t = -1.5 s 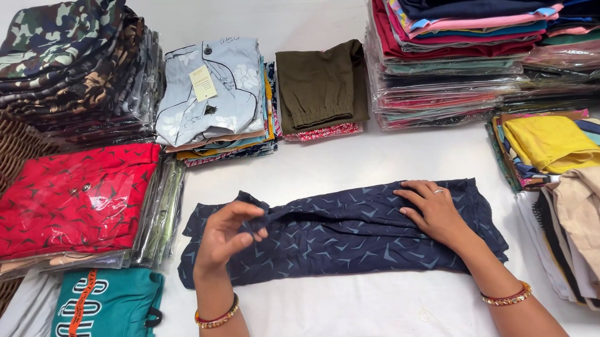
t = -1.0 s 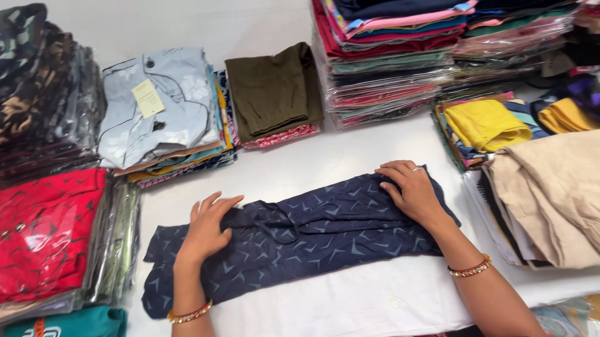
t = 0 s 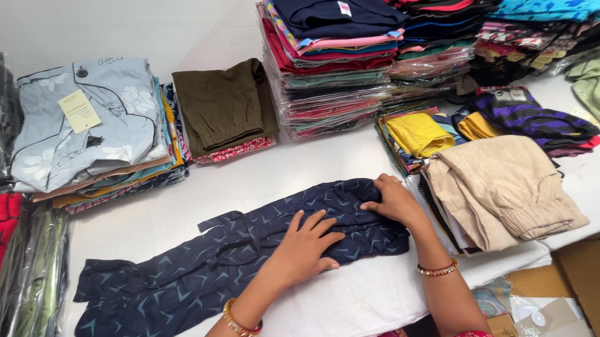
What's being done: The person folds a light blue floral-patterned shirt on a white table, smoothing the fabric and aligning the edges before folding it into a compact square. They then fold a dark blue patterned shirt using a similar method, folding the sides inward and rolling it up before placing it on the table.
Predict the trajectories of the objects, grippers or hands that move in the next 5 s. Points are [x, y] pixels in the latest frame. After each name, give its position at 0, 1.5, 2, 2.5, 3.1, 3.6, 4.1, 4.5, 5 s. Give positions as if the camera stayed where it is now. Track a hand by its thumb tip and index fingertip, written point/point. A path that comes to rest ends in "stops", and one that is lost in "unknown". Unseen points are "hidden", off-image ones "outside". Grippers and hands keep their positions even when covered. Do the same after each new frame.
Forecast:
dark blue patterned shirt: [248, 251] [237, 256] [242, 255] [265, 244] [277, 245] [274, 244] [272, 241] [267, 246] [265, 244]
left hand: [336, 266]/[339, 237] [297, 238]/[287, 209] [168, 245]/[163, 222] [203, 272]/[200, 232] [187, 246]/[192, 237] [185, 242]/[195, 235] [180, 236]/[190, 236] [180, 235]/[188, 235] [193, 229]/[188, 227]
right hand: [363, 209]/[374, 186] [338, 224]/[331, 200] [334, 208]/[336, 170] [349, 189]/[348, 160] [304, 215]/[295, 209] [306, 206]/[301, 206] [276, 202]/[274, 185] [323, 210]/[319, 203] [314, 187]/[316, 181]

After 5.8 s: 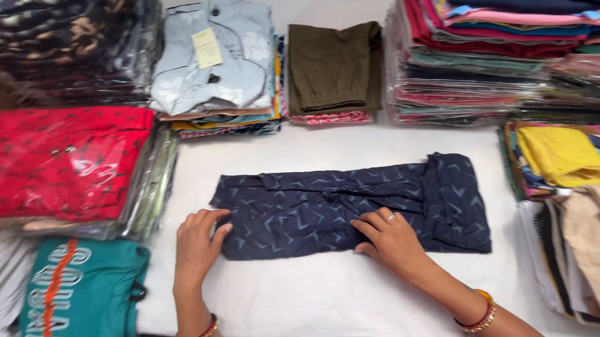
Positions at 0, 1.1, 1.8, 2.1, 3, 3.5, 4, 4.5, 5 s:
dark blue patterned shirt: [349, 208] [347, 213] [343, 215] [351, 214] [349, 209] [338, 210] [336, 206] [352, 208] [349, 211]
left hand: [232, 226]/[228, 213] [238, 262]/[240, 217] [231, 256]/[230, 227] [233, 253]/[226, 248] [285, 258]/[298, 244] [288, 255]/[303, 239] [289, 255]/[304, 238] [288, 259]/[302, 243] [225, 186]/[222, 170]
right hand: [355, 248]/[352, 228] [357, 270]/[361, 254] [356, 271]/[353, 254] [353, 274]/[347, 258] [393, 259]/[379, 238] [443, 242]/[448, 229] [438, 239]/[441, 228] [446, 244]/[444, 231] [410, 237]/[409, 218]

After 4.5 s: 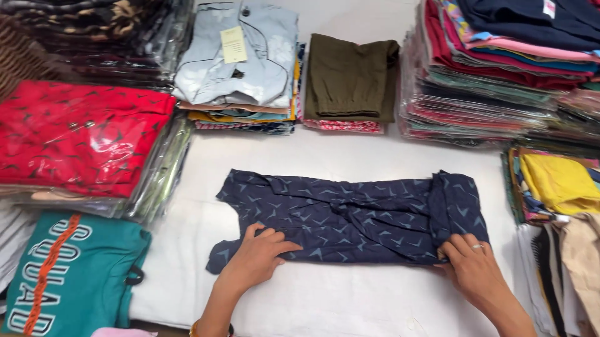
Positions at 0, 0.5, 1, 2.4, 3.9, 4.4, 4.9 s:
dark blue patterned shirt: [352, 220] [349, 223] [352, 222] [339, 217] [334, 219] [342, 223] [302, 222]
left hand: [283, 264]/[298, 250] [227, 185]/[227, 168] [225, 187]/[232, 184] [239, 187]/[249, 173] [241, 188]/[249, 174] [243, 187]/[250, 172] [321, 199]/[341, 193]
right hand: [441, 266]/[441, 252] [408, 254]/[408, 235] [422, 231]/[420, 222] [456, 213]/[447, 180] [436, 188]/[442, 174] [462, 218]/[475, 187] [375, 228]/[375, 187]

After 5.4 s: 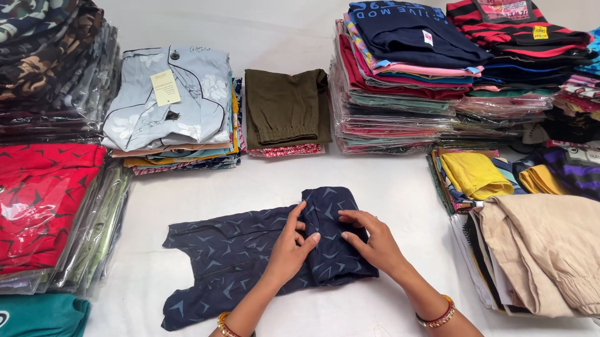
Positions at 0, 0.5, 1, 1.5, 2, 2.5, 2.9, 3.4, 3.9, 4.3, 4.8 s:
dark blue patterned shirt: [277, 248] [278, 242] [247, 255] [247, 262] [245, 266] [239, 186] [278, 232] [274, 227] [278, 237] [284, 250] [282, 254]
left hand: [317, 235]/[301, 204] [299, 238]/[302, 212] [193, 276]/[196, 249] [173, 311]/[160, 290] [194, 308]/[156, 290] [176, 215]/[163, 164] [242, 322]/[263, 274] [239, 264]/[233, 258] [222, 191]/[233, 201] [224, 202]/[234, 207] [233, 212]/[236, 202]
right hand: [345, 235]/[342, 212] [351, 219]/[348, 207] [322, 234]/[316, 225] [212, 218]/[197, 216] [199, 251]/[167, 229] [273, 153]/[263, 98] [349, 279]/[321, 268] [320, 241]/[315, 220] [288, 177]/[289, 167] [293, 181]/[290, 172] [291, 186]/[290, 175]

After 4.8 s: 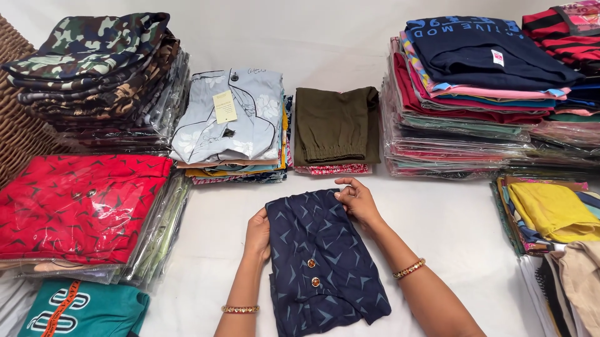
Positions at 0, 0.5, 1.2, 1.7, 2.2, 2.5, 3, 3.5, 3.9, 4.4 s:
dark blue patterned shirt: [322, 260] [321, 256] [319, 251] [320, 251] [319, 252] [320, 251] [317, 252] [316, 249] stops
left hand: [278, 215]/[281, 206] [267, 209]/[266, 202] [266, 200]/[266, 199] [274, 208]/[269, 199] [266, 205]/[266, 198] [264, 206]/[261, 194] [264, 207]/[264, 193] [260, 206]/[263, 193] [260, 209]/[258, 198] [288, 253]/[279, 255]
right hand: [335, 195]/[334, 183] [339, 195]/[333, 186] [346, 184]/[348, 184] [339, 196]/[336, 179] [337, 192]/[337, 178] [342, 191]/[346, 186] [340, 190]/[340, 185] [341, 189]/[345, 186] [348, 192]/[348, 182] [342, 240]/[339, 214]

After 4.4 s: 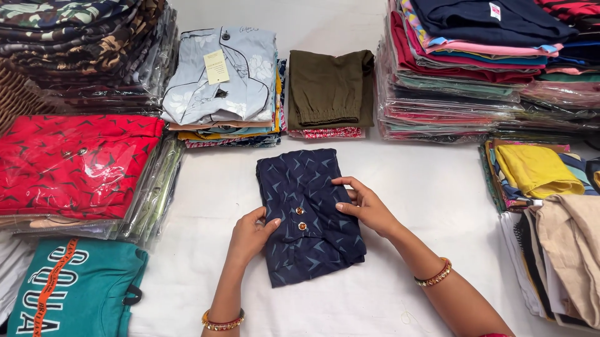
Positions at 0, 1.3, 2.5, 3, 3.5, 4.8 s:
dark blue patterned shirt: [308, 215] [306, 204] stops
left hand: [281, 222]/[272, 224] [281, 186]/[269, 176] [272, 222]/[270, 216] [277, 233]/[278, 225] [278, 241]/[280, 230] [335, 245]/[357, 222]
right hand: [335, 208]/[332, 183] [332, 191]/[332, 178] [351, 216]/[350, 208] [363, 225]/[349, 211] [356, 224]/[355, 219] [360, 241]/[363, 229]

